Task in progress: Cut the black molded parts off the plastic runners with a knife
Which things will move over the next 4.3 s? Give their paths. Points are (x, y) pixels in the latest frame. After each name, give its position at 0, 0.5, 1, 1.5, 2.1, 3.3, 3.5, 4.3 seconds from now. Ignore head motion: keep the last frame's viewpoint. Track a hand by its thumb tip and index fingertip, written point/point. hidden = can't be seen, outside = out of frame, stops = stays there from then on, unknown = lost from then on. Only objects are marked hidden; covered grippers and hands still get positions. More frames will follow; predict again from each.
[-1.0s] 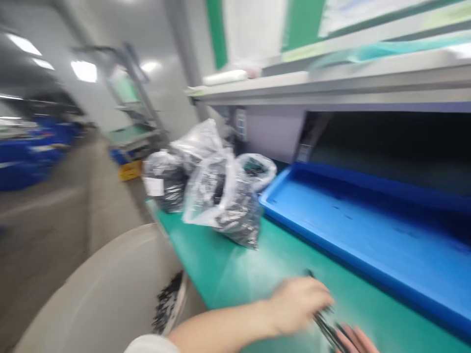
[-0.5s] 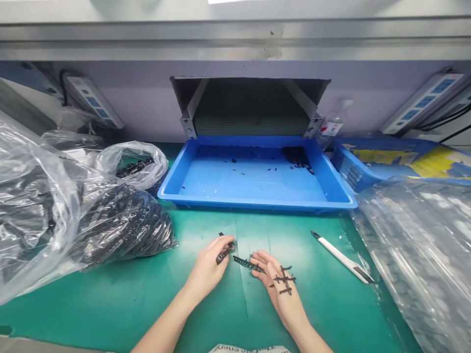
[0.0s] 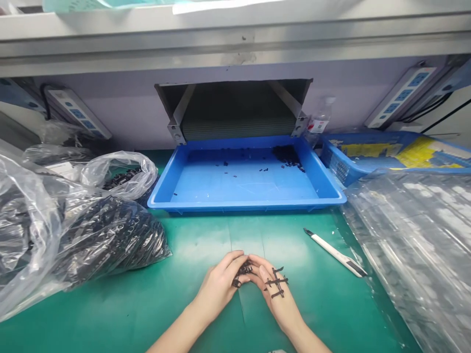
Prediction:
black plastic runner: (276, 282) (278, 280) (220, 251) outside hidden hidden hidden hidden
white craft knife: (336, 253) (336, 253) (336, 253) (336, 253) (312, 245) (248, 293) (246, 294) (245, 289)
black molded plastic strip: (240, 275) (231, 258) hidden hidden (215, 265) (235, 281) (234, 282) (229, 278)
black molded plastic strip: (247, 268) (235, 255) (228, 254) (220, 253) (223, 248) stops
left hand: (241, 272)/(248, 259) (226, 259)/(230, 255) unknown
right hand: (261, 265)/(249, 257) (263, 264)/(251, 260) (178, 286)/(184, 253) (202, 276)/(197, 267) (310, 249)/(306, 243) (251, 294)/(236, 277) (249, 298)/(236, 278) (246, 292)/(234, 274)

